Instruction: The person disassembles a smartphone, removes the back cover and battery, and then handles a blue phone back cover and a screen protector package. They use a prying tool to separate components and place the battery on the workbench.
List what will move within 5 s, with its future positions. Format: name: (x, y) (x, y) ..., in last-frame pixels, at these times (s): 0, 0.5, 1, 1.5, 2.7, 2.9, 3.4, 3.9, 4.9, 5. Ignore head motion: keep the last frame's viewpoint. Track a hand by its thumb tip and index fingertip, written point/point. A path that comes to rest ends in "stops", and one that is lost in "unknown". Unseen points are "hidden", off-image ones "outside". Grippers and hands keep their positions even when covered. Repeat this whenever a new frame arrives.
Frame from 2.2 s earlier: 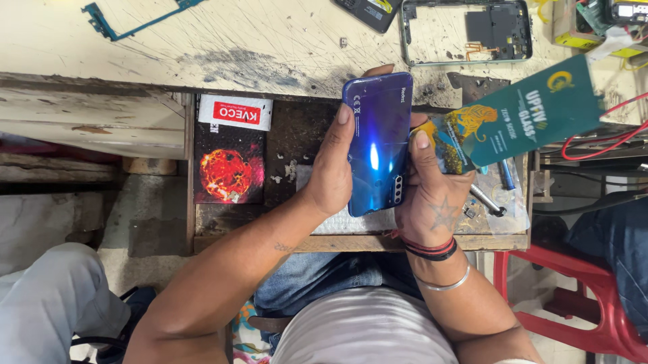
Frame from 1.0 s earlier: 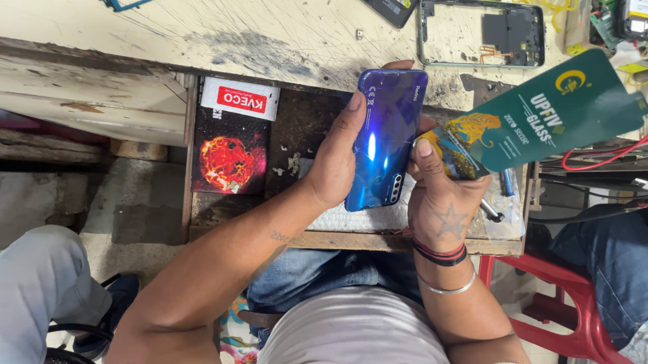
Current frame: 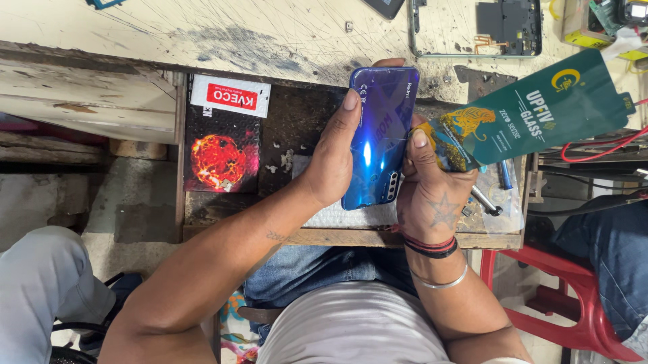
blue Redmi smartphone: (381, 136) (377, 136) (353, 140) (356, 148) (355, 119) (356, 118) (362, 118) (364, 119) (374, 129) (382, 140)
green screen protector card: (524, 115) (523, 113) (479, 123) (481, 117) (508, 145) (508, 147) (494, 184) (494, 156) (540, 153) (575, 144)
left hand: (348, 92)/(398, 73) (342, 87)/(391, 68) (328, 88)/(367, 71) (332, 94)/(370, 77) (298, 78)/(360, 42) (299, 78)/(361, 43) (308, 83)/(367, 46) (315, 81)/(366, 46) (326, 83)/(391, 54) (343, 90)/(408, 67)
right hand: (417, 134)/(425, 117) (413, 135)/(426, 120) (396, 135)/(402, 125) (398, 127)/(406, 115) (416, 172)/(428, 158) (414, 171)/(427, 158) (402, 174)/(418, 170) (403, 174)/(419, 161) (436, 171)/(448, 158) (453, 157)/(467, 146)

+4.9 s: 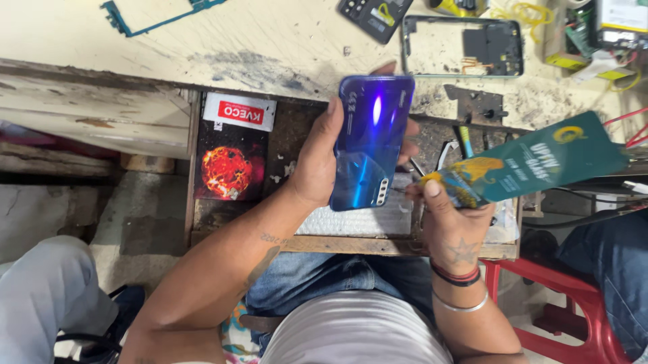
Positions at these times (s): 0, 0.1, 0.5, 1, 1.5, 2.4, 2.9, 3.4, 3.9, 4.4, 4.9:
blue Redmi smartphone: (371, 142) (378, 152) (379, 161) (363, 142) (361, 140) (382, 155) (383, 158) (378, 161) (370, 162) (377, 169) (379, 170)
green screen protector card: (524, 164) (561, 155) (606, 108) (470, 201) (486, 146) stops
small thin metal blade: hidden hidden hidden hidden hidden (419, 182) (426, 178) (421, 180) (411, 184) (436, 132) (435, 130)
left hand: (326, 100)/(386, 74) (341, 107)/(402, 86) (350, 112)/(411, 98) (320, 98)/(386, 73) (317, 96)/(384, 73) (357, 110)/(421, 97) (361, 112)/(425, 101) (356, 112)/(417, 100) (345, 113)/(401, 99) (356, 121)/(409, 112) (362, 124)/(413, 116)
right hand: (431, 182)/(442, 170) (446, 169)/(459, 158) (452, 152)/(472, 141) (474, 248)/(484, 221) (493, 186)/(522, 171) (424, 191)/(427, 177) (437, 181)/(440, 179) (433, 184)/(439, 182) (420, 184)/(429, 182) (450, 146)/(453, 138) (448, 139)/(450, 133)

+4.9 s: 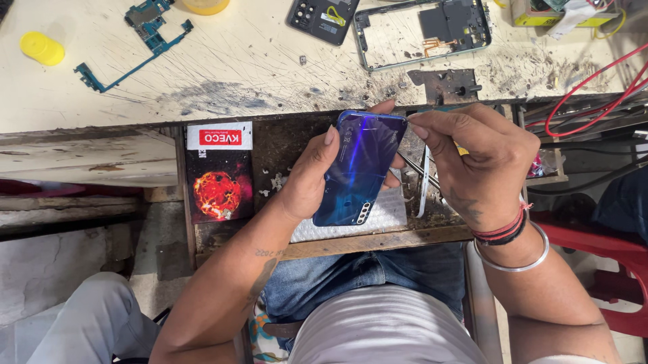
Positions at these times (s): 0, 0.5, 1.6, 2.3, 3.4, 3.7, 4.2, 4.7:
blue Redmi smartphone: (359, 168) (362, 173) (367, 181) (369, 183) (369, 186) (374, 188) (376, 181) (375, 177)
small thin metal blade: (407, 118) (408, 121) (418, 138) (420, 145) (422, 153) (422, 162) stops
left hand: (329, 128)/(386, 108) (339, 130)/(390, 111) (348, 144)/(397, 125) (351, 153)/(400, 133) (353, 164)/(402, 136) (359, 196)/(405, 147) (387, 209)/(407, 155) (386, 204)/(405, 149)
right hand: (423, 124)/(422, 119) (439, 134)/(421, 120) (433, 143)/(430, 135) (435, 149)/(431, 140) (441, 154)/(432, 147) (440, 166)/(431, 156) (444, 172)/(436, 165) (470, 182)/(433, 167)

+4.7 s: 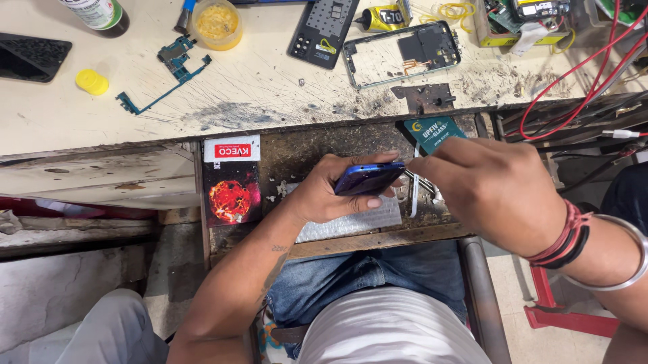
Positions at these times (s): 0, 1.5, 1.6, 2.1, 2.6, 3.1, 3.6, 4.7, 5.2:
blue Redmi smartphone: (369, 180) (373, 186) (372, 189) (366, 186) (370, 186) (380, 193) (381, 195) (375, 199) (377, 201)
small thin metal blade: (406, 167) (396, 179) (394, 180) (394, 184) (396, 186) (398, 194) (402, 195) hidden (370, 106)
left hand: (380, 205)/(394, 154) (381, 193)/(373, 173) (384, 194)/(372, 173) (385, 195)/(375, 189) (390, 198)/(373, 190) (392, 190)/(376, 195) (392, 191)/(376, 198) (384, 193)/(365, 198) (386, 195)/(368, 203)
right hand: (451, 178)/(416, 166) (414, 181)/(406, 175) (412, 182)/(405, 175) (410, 188)/(404, 175) (409, 190)/(404, 179) (420, 201)/(407, 188) (422, 211)/(410, 196) (372, 104)/(373, 100) (443, 158)/(464, 138)

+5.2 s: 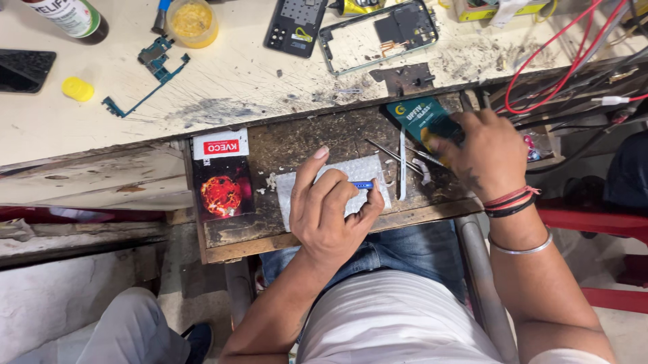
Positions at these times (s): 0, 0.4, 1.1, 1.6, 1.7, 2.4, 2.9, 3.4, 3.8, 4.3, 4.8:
blue Redmi smartphone: (361, 186) (359, 183) (366, 181) (378, 178) (377, 178) (377, 176) (379, 175) (381, 172) (382, 172) (381, 169) (371, 180)
green screen protector card: (427, 123) (437, 133) (523, 175) (477, 204) (481, 195) (485, 206) (459, 254) (422, 266) (432, 261) (419, 255) (417, 234)
left hand: (371, 180)/(352, 188) (369, 178)/(352, 183) (373, 178)/(358, 179) (380, 180)/(368, 180) (381, 180)/(369, 180) (383, 179)/(368, 177) (379, 185)/(370, 174) (386, 180)/(374, 168) (386, 179)/(375, 169) (384, 174)/(374, 165) (387, 173)/(373, 158)
right hand: (433, 139)/(453, 117) (448, 145)/(471, 136) (423, 197)/(423, 184) (396, 188)/(397, 175) (396, 187)/(398, 175) (400, 183)/(402, 171) (404, 202)/(399, 177) (398, 208)/(393, 177) (393, 206)/(394, 174) (388, 206)/(389, 171) (386, 198)/(384, 166)

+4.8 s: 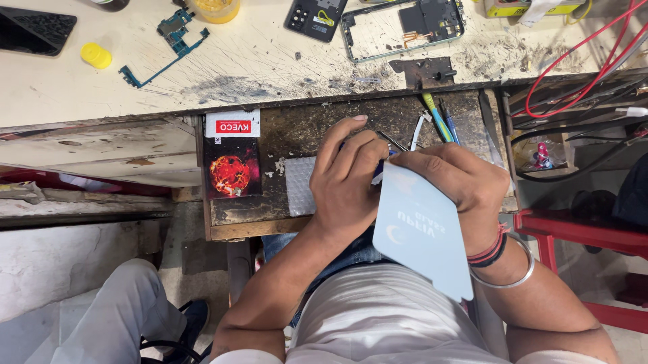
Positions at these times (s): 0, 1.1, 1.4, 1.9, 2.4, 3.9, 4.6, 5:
blue Redmi smartphone: (381, 172) (372, 165) (371, 159) (376, 146) (370, 142) (372, 281) (373, 285) (373, 286)
green screen protector card: (422, 230) (427, 200) (414, 203) (378, 197) (364, 185) (444, 198) (440, 215) (441, 218)
left hand: (397, 166)/(385, 150) (396, 153)/(374, 142) (391, 152)/(376, 144) (395, 157)/(379, 144) (396, 163)/(378, 146) (361, 240)/(401, 273) (363, 244)/(400, 283) (362, 244)/(399, 282)
right hand: (394, 191)/(396, 158) (391, 183)/(395, 153) (387, 184)/(391, 150) (385, 180)/(389, 149) (379, 170)/(380, 145) (412, 242)/(411, 222) (406, 246)/(407, 223) (406, 248)/(407, 224)

